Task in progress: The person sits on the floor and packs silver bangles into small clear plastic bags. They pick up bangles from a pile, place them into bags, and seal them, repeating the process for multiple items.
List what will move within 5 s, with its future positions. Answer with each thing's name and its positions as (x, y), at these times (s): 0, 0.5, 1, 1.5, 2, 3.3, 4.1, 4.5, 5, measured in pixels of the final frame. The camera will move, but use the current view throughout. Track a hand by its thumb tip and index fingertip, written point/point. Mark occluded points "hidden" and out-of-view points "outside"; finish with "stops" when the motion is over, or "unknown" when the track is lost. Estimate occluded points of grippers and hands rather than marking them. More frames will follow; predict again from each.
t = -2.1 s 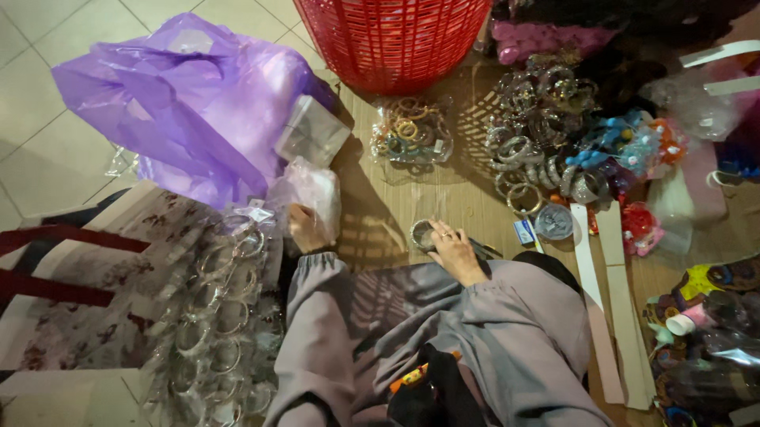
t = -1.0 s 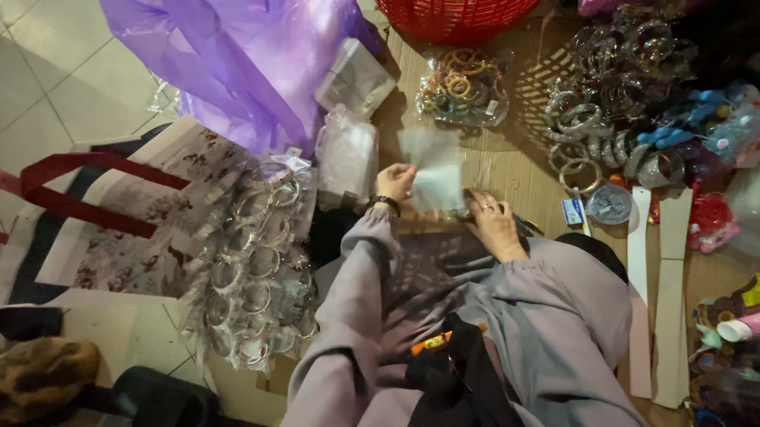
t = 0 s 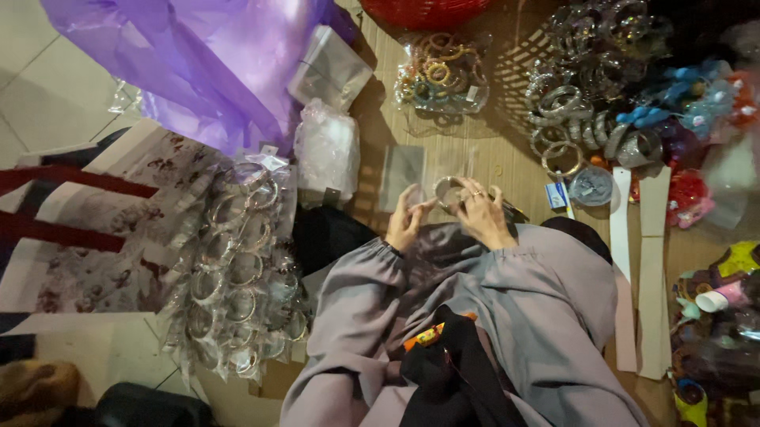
small clear plastic bag: hidden (458, 231) (444, 225) (445, 218) (447, 219) (450, 221) (453, 215) (458, 210) (461, 210)
silver bangle: hidden hidden hidden (628, 144) (638, 141) (575, 169) (512, 160) (484, 160) (473, 174)
left hand: (419, 205)/(416, 185) (443, 214)/(449, 211) (433, 196)/(440, 197) (433, 194)/(437, 195) (430, 195)/(437, 193) (442, 204)/(442, 201) (450, 210)/(449, 201) stops
right hand: (450, 205)/(458, 193) (463, 190)/(466, 189) (550, 153)/(564, 147) (594, 151)/(612, 142) (620, 149)/(631, 151) (553, 179)/(556, 176) (520, 154)/(515, 155) (498, 157)/(493, 147) (490, 171)/(482, 156)

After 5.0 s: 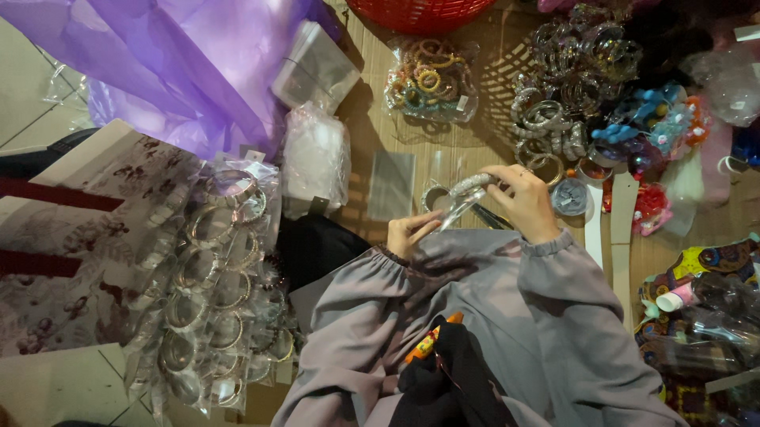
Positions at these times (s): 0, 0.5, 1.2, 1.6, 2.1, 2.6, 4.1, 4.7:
small clear plastic bag: (455, 223) (456, 228) (463, 246) (457, 253) (455, 253) (453, 251) (448, 257) (448, 260)
silver bangle: (473, 190) (468, 197) (473, 209) (465, 222) (463, 219) (463, 218) (457, 240) (451, 246)
left hand: (443, 222)/(441, 213) (443, 223)/(444, 217) (443, 224)/(454, 224) (454, 235)/(458, 223) (453, 236)/(453, 222) (444, 219)/(452, 209) (448, 222)/(452, 215) (439, 218)/(446, 219)
right hand: (489, 187)/(482, 171) (490, 190)/(478, 177) (481, 196)/(472, 182) (466, 212)/(466, 200) (474, 212)/(464, 193) (473, 207)/(461, 195) (457, 215)/(453, 218) (450, 231)/(444, 225)

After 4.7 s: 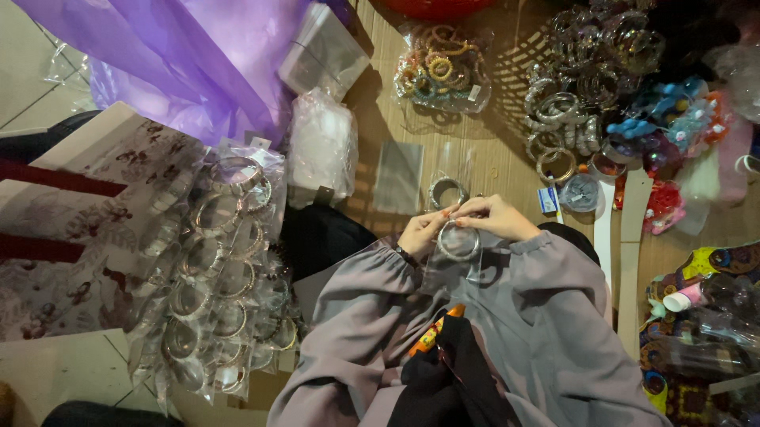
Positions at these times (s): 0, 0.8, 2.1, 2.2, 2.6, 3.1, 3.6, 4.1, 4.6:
small clear plastic bag: (454, 254) (450, 252) (442, 263) (442, 263) (441, 266) (445, 238) (445, 226) (450, 193) (455, 181)
silver bangle: (457, 240) (451, 250) (440, 274) (440, 276) (436, 280) (445, 237) (444, 228) (448, 201) (452, 194)
left hand: (446, 211)/(453, 212) (444, 210)/(448, 217) (447, 213)/(454, 217) (447, 212)/(454, 217) (451, 216)/(456, 218) (446, 210)/(449, 210) (433, 199)/(438, 206) (407, 195)/(389, 188) (409, 193)/(379, 181)
right hand: (457, 225)/(451, 218) (455, 226)/(450, 224) (450, 243)/(454, 250) (449, 242)/(451, 251) (446, 241)/(445, 258) (474, 182)/(483, 168) (459, 196)/(453, 193) (464, 175)/(460, 175) (470, 164)/(469, 162)

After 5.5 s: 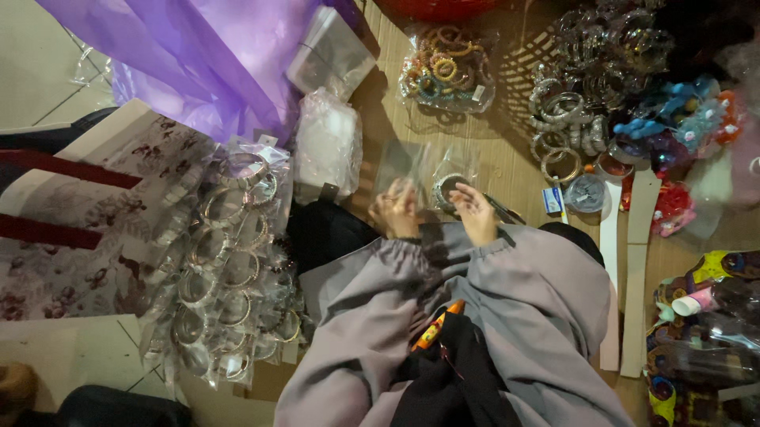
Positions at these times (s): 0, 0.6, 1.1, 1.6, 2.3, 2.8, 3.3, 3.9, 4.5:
small clear plastic bag: (398, 196) (448, 225) (457, 226) (463, 220) (455, 221) (458, 224) (472, 231) (480, 266) (486, 275)
silver bangle: hidden (601, 133) (601, 133) (601, 133) (593, 133) (593, 140) (575, 190) (560, 214) (565, 231)
left hand: (419, 195)/(402, 190) (437, 206)/(439, 197) (448, 212)/(456, 209) (453, 211)/(455, 207) (449, 205)/(447, 202) (450, 208)/(451, 203) (462, 225)/(461, 217) (473, 258)/(473, 247) (477, 267)/(477, 257)
right hand: (454, 197)/(459, 183) (457, 195)/(454, 189) (468, 189)/(467, 180) (521, 173)/(530, 166) (584, 151)/(601, 142) (568, 165)/(583, 162) (607, 196)/(584, 196) (590, 215)/(573, 221) (597, 234)/(585, 208)

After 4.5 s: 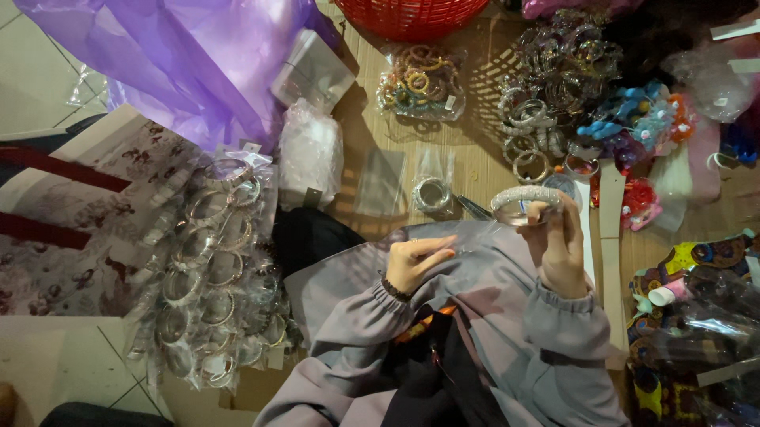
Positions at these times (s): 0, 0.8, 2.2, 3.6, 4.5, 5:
small clear plastic bag: (463, 259) (460, 256) (463, 285) (446, 296) (471, 334) (464, 324)
silver bangle: (526, 205) (528, 208) (478, 269) (484, 280) (491, 324) (482, 322)
left hand: (455, 252)/(454, 242) (452, 250)/(451, 239) (440, 271)/(448, 269) (409, 271)/(430, 252) (456, 278)/(466, 255) (444, 272)/(451, 271)
right hand: (560, 213)/(548, 191) (558, 222)/(556, 203) (490, 254)/(478, 234) (492, 249)/(489, 235) (482, 278)/(471, 271) (470, 278)/(463, 268)

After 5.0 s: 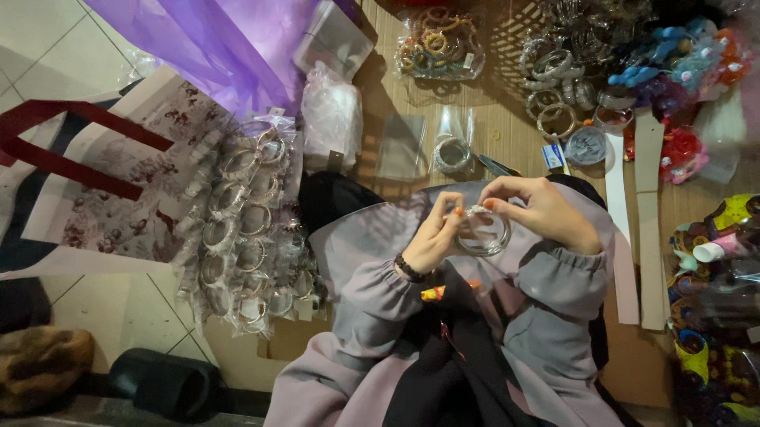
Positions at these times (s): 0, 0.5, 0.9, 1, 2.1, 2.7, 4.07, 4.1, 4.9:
small clear plastic bag: (477, 259) (469, 260) (465, 260) (463, 261) (458, 265) (449, 267) (434, 203) (433, 202) (459, 135)
silver bangle: (483, 230) (473, 244) (470, 242) (469, 243) (457, 276) (448, 279) (433, 204) (432, 204) (457, 146)
left hand: (458, 211)/(465, 211) (457, 204)/(462, 206) (450, 199)/(454, 201) (454, 199)/(458, 199) (456, 206)/(460, 206) (447, 204)/(455, 204) (408, 174)/(415, 172) (408, 175)/(416, 173) (401, 154)/(377, 146)
right hand: (482, 211)/(475, 202) (481, 224)/(474, 219) (476, 222)/(471, 217) (474, 224)/(470, 218) (467, 236)/(477, 243) (462, 244)/(474, 246) (438, 160)/(428, 159) (438, 160)/(428, 160) (464, 147)/(479, 131)

